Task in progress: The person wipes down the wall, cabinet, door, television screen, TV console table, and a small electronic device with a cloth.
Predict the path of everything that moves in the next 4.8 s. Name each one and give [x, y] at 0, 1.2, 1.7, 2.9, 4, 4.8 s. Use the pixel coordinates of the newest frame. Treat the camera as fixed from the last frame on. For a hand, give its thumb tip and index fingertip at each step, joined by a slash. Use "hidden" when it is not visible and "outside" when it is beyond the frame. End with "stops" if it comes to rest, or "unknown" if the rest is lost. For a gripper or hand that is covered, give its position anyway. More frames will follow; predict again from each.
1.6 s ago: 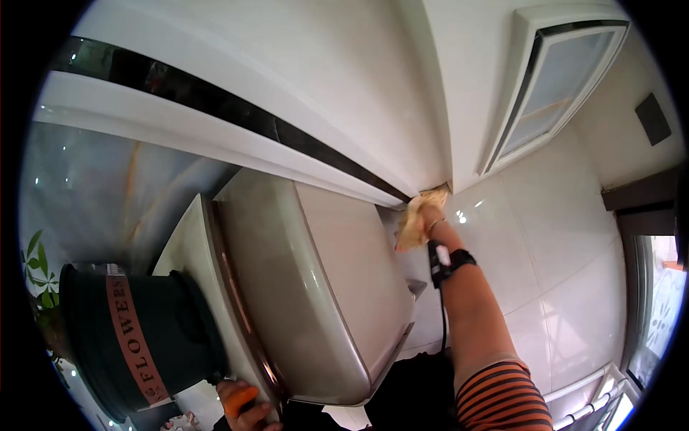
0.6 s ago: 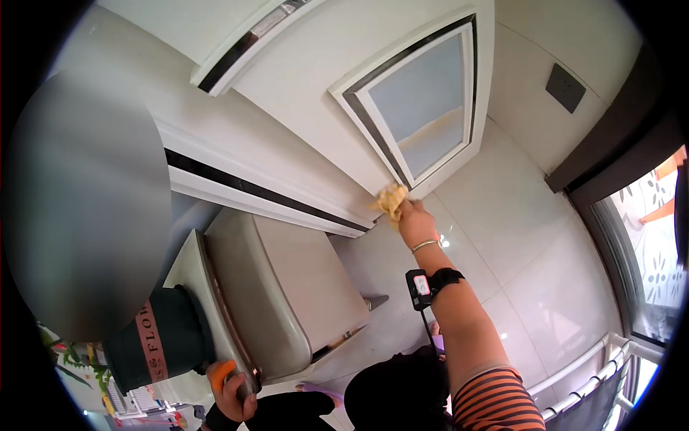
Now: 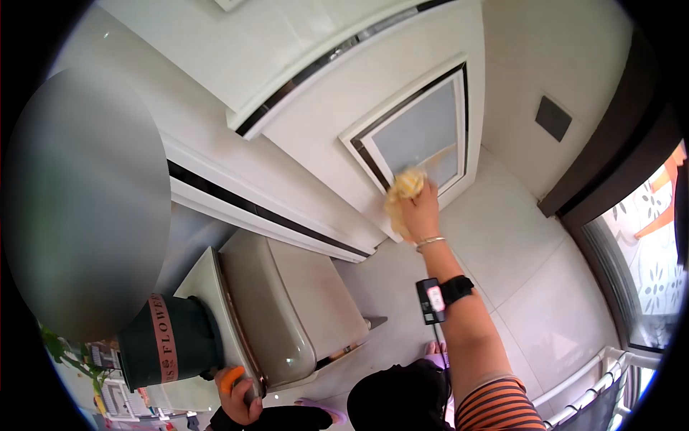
yellow striped cloth: [404, 194] [464, 177] [451, 189] [423, 224] [409, 229] [441, 156]
right hand: [406, 196]/[415, 173] [467, 175]/[470, 173] [442, 201]/[452, 197] [426, 227]/[432, 216] [404, 221]/[411, 214] [434, 164]/[452, 147]

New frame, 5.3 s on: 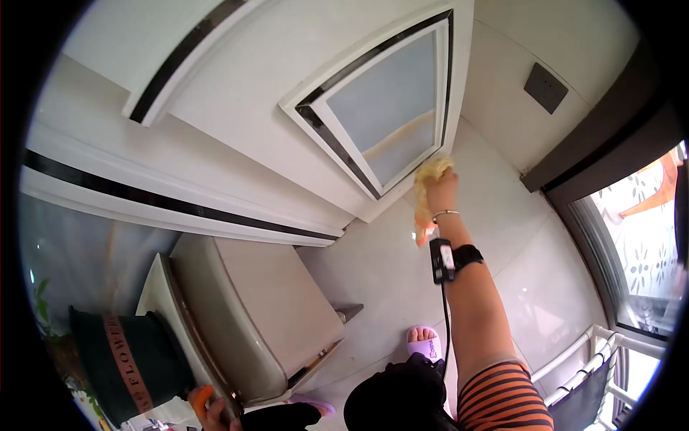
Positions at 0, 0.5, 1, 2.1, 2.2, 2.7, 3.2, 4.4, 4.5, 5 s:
yellow striped cloth: [428, 181] [453, 187] [428, 160] [451, 155] [452, 148] [383, 246] [366, 248] [344, 233] [347, 220] [551, 88]
right hand: [430, 173]/[443, 164] [451, 163]/[457, 152] [423, 172]/[431, 166] [459, 144]/[459, 140] [458, 138]/[456, 136] [392, 225]/[401, 213] [371, 233]/[377, 228] [345, 235]/[352, 224] [352, 232]/[356, 217] [547, 118]/[555, 89]

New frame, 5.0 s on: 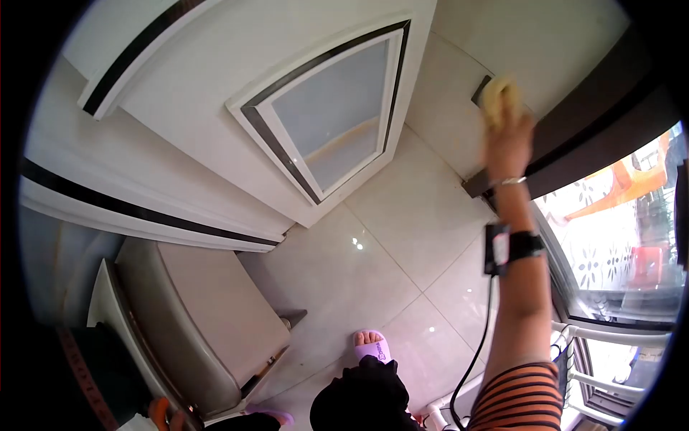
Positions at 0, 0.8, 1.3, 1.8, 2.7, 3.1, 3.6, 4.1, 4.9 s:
yellow striped cloth: [500, 100] [473, 150] [421, 226] [439, 320] [157, 352] [197, 426] outside outside outside
left hand: outside/[178, 411] outside/[177, 408] outside/[179, 410] outside/[180, 419] outside/[170, 425] outside outside outside outside
right hand: [493, 128]/[503, 101] [480, 177]/[484, 170] [429, 228]/[427, 214] [461, 309]/[440, 284] [178, 367]/[140, 327] outside/[183, 424] outside outside outside

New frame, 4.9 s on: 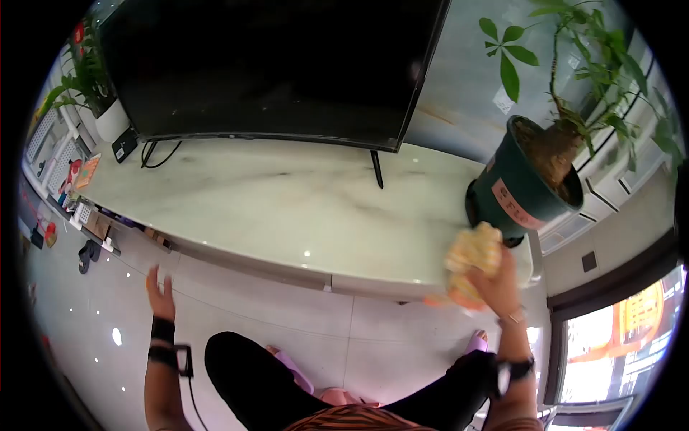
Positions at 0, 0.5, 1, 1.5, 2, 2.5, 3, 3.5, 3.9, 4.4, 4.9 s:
yellow striped cloth: [472, 259] [380, 243] [279, 226] [346, 205] [263, 209] [270, 195] [315, 217] [351, 191] [334, 197] [289, 208] [277, 196]
left hand: [170, 284]/[160, 272] [215, 258]/[195, 225] [212, 261]/[195, 227] [207, 269]/[193, 229] [204, 281]/[183, 249] [207, 290]/[198, 266] [214, 290]/[207, 267] [214, 293]/[209, 269] [217, 297]/[214, 273] stops
right hand: [473, 269]/[488, 241] [381, 253]/[390, 223] [286, 245]/[284, 207] [326, 223]/[331, 190] [273, 226]/[266, 200] [262, 164]/[278, 151] [329, 203]/[336, 176] [335, 158]/[348, 138] [305, 166]/[309, 141] [267, 187]/[265, 160] [246, 177]/[247, 154]

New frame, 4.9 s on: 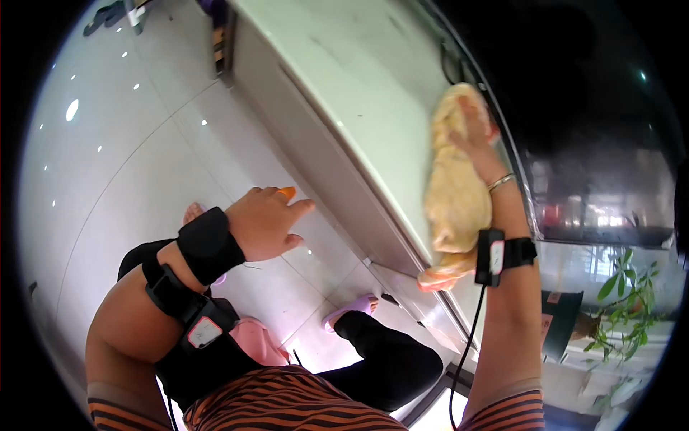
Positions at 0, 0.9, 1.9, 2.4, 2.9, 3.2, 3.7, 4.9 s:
yellow striped cloth: [455, 185] [424, 216] [340, 364] [327, 293] [321, 246] [309, 283] [644, 116] hidden
left hand: [296, 239]/[308, 203] [297, 232]/[314, 185] [328, 381]/[340, 358] [305, 311]/[307, 307] [301, 274]/[300, 269] [295, 303]/[317, 267] unknown
right hand: [449, 134]/[459, 105] [446, 193]/[468, 170] [405, 384]/[404, 381] [354, 329]/[353, 328] [337, 323]/[339, 322] [372, 376]/[384, 367] unknown

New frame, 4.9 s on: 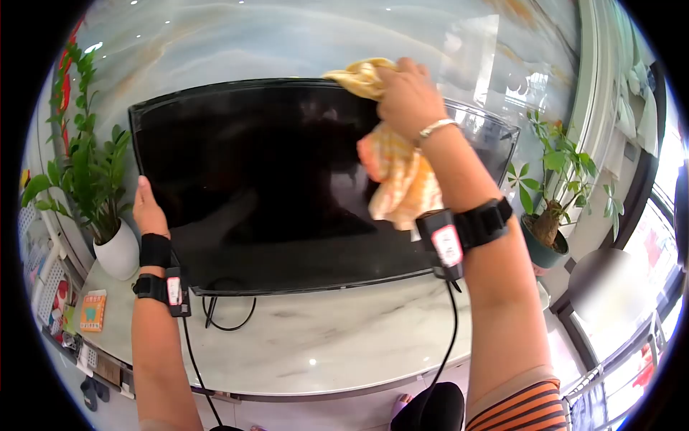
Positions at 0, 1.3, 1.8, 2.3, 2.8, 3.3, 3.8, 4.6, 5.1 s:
yellow striped cloth: [393, 156] [510, 182] [459, 278] [412, 243] [412, 202] [433, 157] [464, 194] [296, 181] [276, 125]
left hand: [140, 178]/[146, 179] [133, 179]/[130, 181] [133, 179]/[132, 179] [135, 180]/[134, 179] [135, 180]/[133, 180] [137, 179]/[138, 180] [139, 178]/[142, 179] [141, 179]/[148, 179] [143, 177]/[157, 188]
right hand: [390, 95]/[383, 80] [541, 144]/[546, 139] [465, 254]/[470, 253] [412, 260]/[418, 253] [411, 232]/[413, 227] [422, 193]/[425, 188] [475, 153]/[473, 157] [306, 210]/[306, 199] [267, 162]/[278, 149]

